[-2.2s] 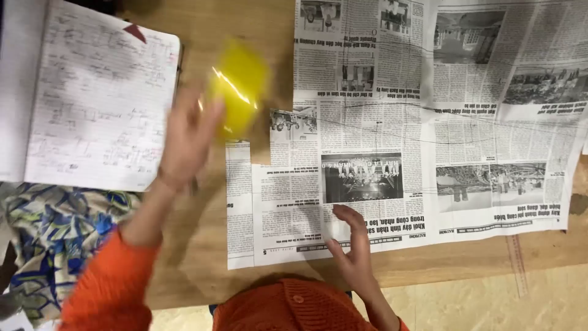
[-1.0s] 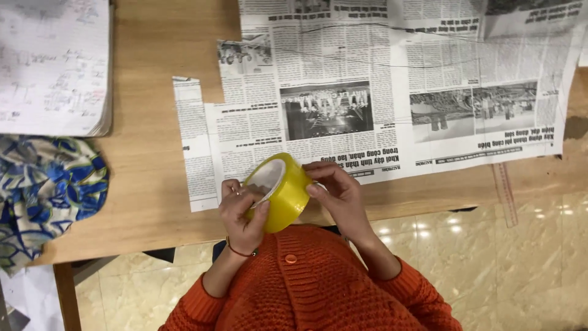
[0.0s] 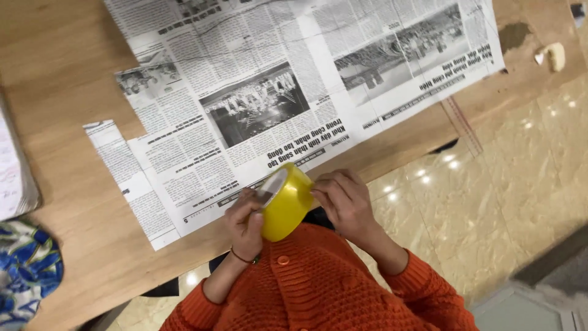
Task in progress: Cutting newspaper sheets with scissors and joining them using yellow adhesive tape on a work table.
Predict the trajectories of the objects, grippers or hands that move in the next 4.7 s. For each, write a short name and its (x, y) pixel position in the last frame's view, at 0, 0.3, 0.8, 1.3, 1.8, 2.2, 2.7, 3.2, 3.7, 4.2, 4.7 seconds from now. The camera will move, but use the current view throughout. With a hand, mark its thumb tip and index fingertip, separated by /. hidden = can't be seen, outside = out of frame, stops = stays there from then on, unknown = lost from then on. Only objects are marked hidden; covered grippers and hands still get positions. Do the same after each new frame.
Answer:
yellow tape roll: (286, 201) (273, 225) (242, 254) (270, 261) (365, 203) (420, 166) (427, 149) (339, 187) (66, 279) (25, 292) (1, 291)
large scissors with dark red handles: hidden hidden hidden hidden hidden hidden hidden hidden (369, 87) (175, 183) (135, 195)
left hand: (259, 212)/(267, 214) (306, 223)/(289, 164) (276, 242)/(270, 210) (295, 256)/(294, 230) (344, 204)/(352, 206) (395, 177)/(397, 179) (401, 161)/(405, 159) (323, 178)/(312, 158) (58, 263)/(47, 257) (30, 259)/(27, 257) (31, 254)/(21, 255)
right hand: (311, 189)/(315, 188) (314, 204)/(315, 202) (300, 185)/(297, 183) (301, 229)/(290, 237) (462, 118)/(435, 111) (505, 66)/(504, 67) (485, 62)/(487, 59) (525, 57)/(531, 66) (367, 119)/(375, 87) (204, 215)/(190, 178) (160, 216)/(128, 179)

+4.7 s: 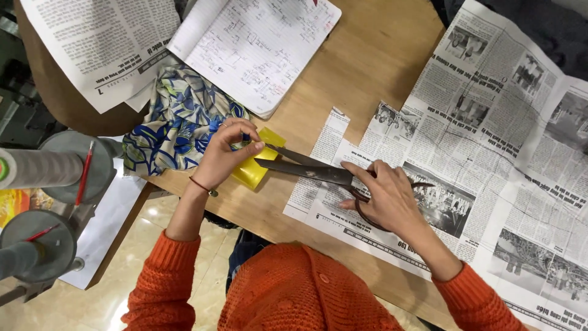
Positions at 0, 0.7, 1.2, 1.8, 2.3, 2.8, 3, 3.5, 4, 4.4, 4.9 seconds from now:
yellow tape roll: (257, 159) (272, 141) (279, 125) (286, 128) stops
large scissors with dark red handles: (338, 177) (311, 88) (285, 62) (291, 62) stops
small piece of clear tape: hidden hidden hidden (340, 186) (339, 189) (318, 193) (317, 191) (315, 189) (323, 182) stops
left hand: (263, 147)/(259, 142) (267, 138)/(263, 132) (306, 163)/(290, 136) (339, 193)/(330, 171) (310, 198)/(311, 194) (315, 211)/(310, 198) (316, 212)/(311, 196) (316, 213)/(313, 200) (314, 213)/(312, 201) (314, 213)/(313, 202) (313, 135)/(291, 119)
right hand: (340, 205)/(346, 164) (314, 111)/(318, 83) (304, 85)/(310, 62) (347, 195)/(346, 196) (345, 198)/(348, 199) (318, 204)/(325, 202) (317, 200)/(323, 200) (315, 196)/(320, 192) (315, 194)/(330, 171) (308, 187)/(330, 168) (327, 180)/(333, 164)

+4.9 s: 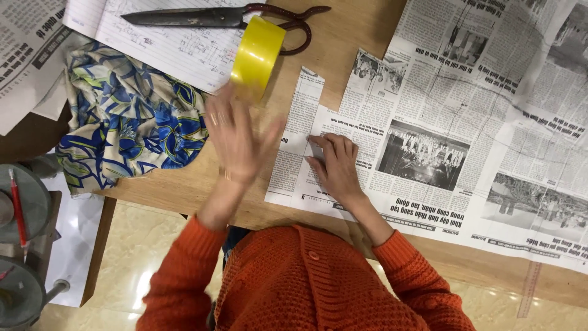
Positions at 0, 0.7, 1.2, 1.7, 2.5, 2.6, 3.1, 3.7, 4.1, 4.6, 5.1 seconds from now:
yellow tape roll: (257, 57) (293, 145) (291, 162) (291, 171) (266, 178) (255, 170) (235, 144) (213, 137) stops
large scissors with dark red handles: (234, 17) (234, 17) (234, 17) (234, 17) (234, 17) (234, 17) (234, 17) (238, 27) (344, 46) (331, 137) (326, 142)
left hand: (282, 114)/(250, 98) (306, 182)/(275, 164) (291, 160)/(271, 124) (270, 161)/(264, 127) (271, 190)/(256, 158) (265, 179)/(245, 143) (243, 155)/(234, 154) (216, 138)/(212, 136) (218, 137)/(215, 135) (215, 139)/(213, 136) (220, 138)/(215, 134)
right hand: (308, 157)/(312, 138) (298, 173)/(323, 113) (291, 200)/(312, 146) (305, 197)/(323, 160) (290, 132)/(295, 139) (275, 152)/(279, 153) (245, 158)/(246, 147) (287, 46)/(258, 8) (335, 126)/(345, 72) (340, 176)/(335, 118) (337, 181)/(329, 122)

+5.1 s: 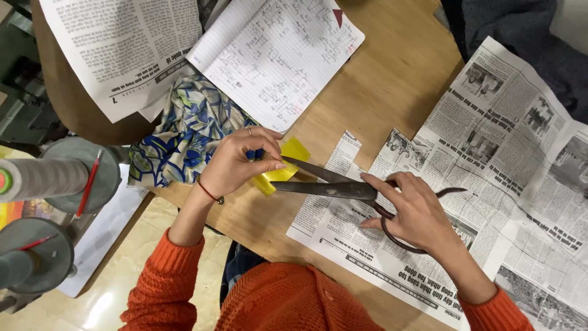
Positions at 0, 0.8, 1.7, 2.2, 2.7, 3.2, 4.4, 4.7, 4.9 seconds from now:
large scissors with dark red handles: (363, 191) (330, 91) (307, 78) stops
small piece of clear tape: hidden hidden (344, 229) (346, 234) (375, 190) (346, 176) (345, 174) stops
left hand: (283, 165)/(281, 161) (269, 172)/(265, 140) (357, 244)/(335, 190) (353, 246)/(333, 192) (340, 210)/(342, 193) (330, 189)/(333, 183) (326, 192)/(338, 182) stops
right hand: (361, 228)/(365, 177) (328, 114)/(332, 82) (359, 216)/(342, 214) (354, 239)/(345, 227) (383, 189)/(381, 187) (362, 180)/(351, 172) (359, 172)/(351, 168) (347, 180)/(349, 161) (345, 188)/(349, 164)

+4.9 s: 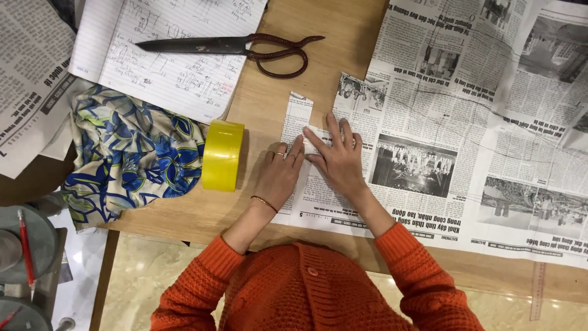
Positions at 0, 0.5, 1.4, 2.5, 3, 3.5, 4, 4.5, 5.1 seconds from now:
left hand: (294, 165)/(302, 149) (294, 167)/(308, 140) (306, 169)/(311, 146) (413, 244)/(419, 212) (456, 251)/(469, 222) (462, 248)/(474, 222) (460, 247)/(471, 221) (458, 247)/(465, 221) (434, 259)/(444, 231)
right hand: (307, 156)/(304, 129) (301, 166)/(306, 136) (341, 197)/(347, 175) (468, 233)/(490, 223) (543, 259)/(559, 251) (530, 219)/(542, 208) (528, 218)/(537, 208) (528, 229)/(539, 218) (467, 247)/(472, 233)

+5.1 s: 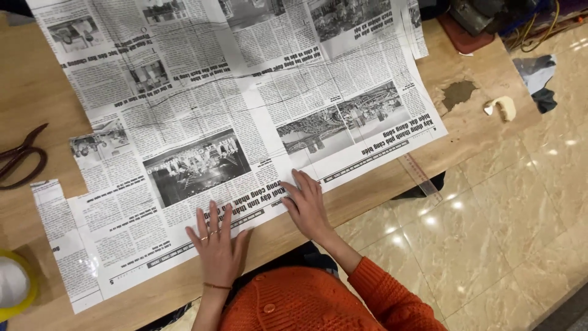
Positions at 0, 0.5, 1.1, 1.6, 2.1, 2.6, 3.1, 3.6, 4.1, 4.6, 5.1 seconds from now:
large scissors with dark red handles: (20, 158) (20, 158) (20, 158) (3, 176) (20, 170) (301, 156) (426, 166) (431, 144) (460, 172) (470, 191) (466, 190)
left hand: (249, 232)/(227, 205) (203, 256)/(170, 241) (14, 212)/(22, 211) outside/(6, 173) outside (327, 158)/(332, 161) (427, 164)/(423, 159) (410, 161)/(405, 151) (425, 149)/(410, 111) (419, 149)/(408, 116) (418, 154)/(403, 118)
right hand: (283, 198)/(281, 183) (260, 207)/(256, 191) (260, 203)/(256, 190) (259, 211)/(257, 196) (259, 204)/(261, 184) (331, 194)/(340, 161) (434, 168)/(430, 151) (440, 148)/(427, 140) (485, 170)/(451, 167) (496, 185)/(461, 201) (499, 180)/(455, 197)

